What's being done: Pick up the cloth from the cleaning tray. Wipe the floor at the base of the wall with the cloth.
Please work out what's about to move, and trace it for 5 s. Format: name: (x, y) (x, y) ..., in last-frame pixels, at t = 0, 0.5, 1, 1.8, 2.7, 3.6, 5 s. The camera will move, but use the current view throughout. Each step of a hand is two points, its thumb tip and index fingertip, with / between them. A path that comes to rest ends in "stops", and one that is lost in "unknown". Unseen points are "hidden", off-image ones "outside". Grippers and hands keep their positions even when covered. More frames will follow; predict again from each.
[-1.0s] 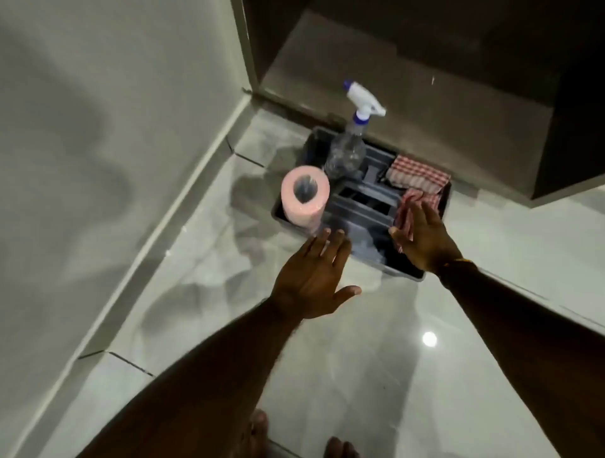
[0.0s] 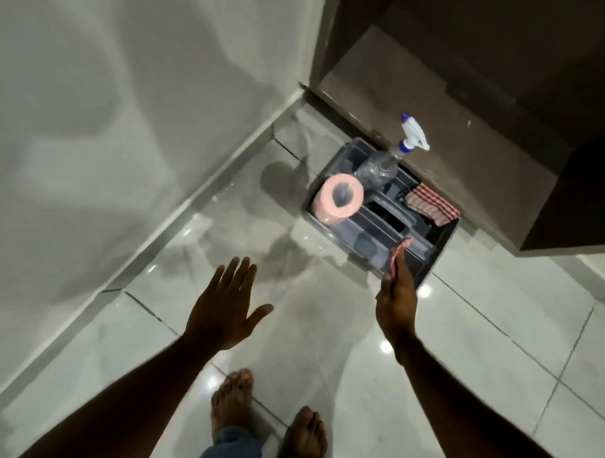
red and white checkered cloth: (400, 255) (255, 226) (274, 156) (185, 235) (266, 158) (163, 252) (269, 151)
left hand: (269, 304)/(250, 264) (209, 318)/(182, 295) (201, 319)/(178, 292) (198, 323)/(177, 297) (195, 329)/(175, 300) (191, 331)/(174, 303) (183, 319)/(163, 293)
right hand: (388, 275)/(397, 252) (266, 253)/(253, 226) (259, 170)/(266, 151) (180, 257)/(175, 237) (252, 171)/(256, 154) (170, 277)/(155, 261) (259, 170)/(263, 151)

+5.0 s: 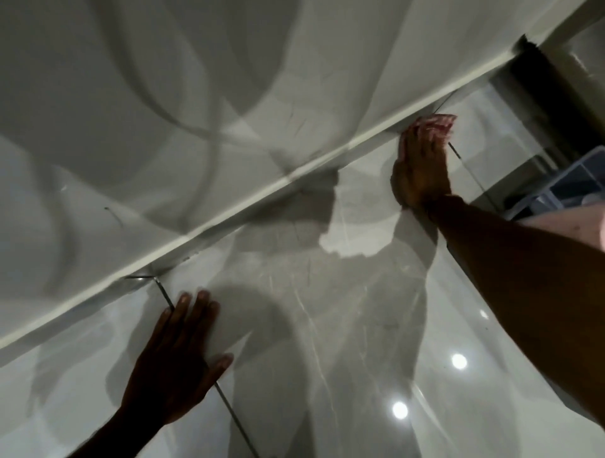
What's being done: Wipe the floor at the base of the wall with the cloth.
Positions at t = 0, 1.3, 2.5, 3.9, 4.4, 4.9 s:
red and white checkered cloth: (431, 130) (390, 156) (239, 237) (447, 126) (277, 216) (170, 282)
left hand: (225, 353)/(207, 301) (224, 345)/(202, 292) (218, 347)/(196, 298) (216, 349)/(189, 293) (216, 348)/(191, 295) (202, 368)/(176, 319)
right hand: (405, 156)/(414, 130) (368, 178)/(374, 153) (230, 286)/(217, 247) (418, 147)/(437, 117) (262, 263)/(253, 220) (173, 309)/(145, 289)

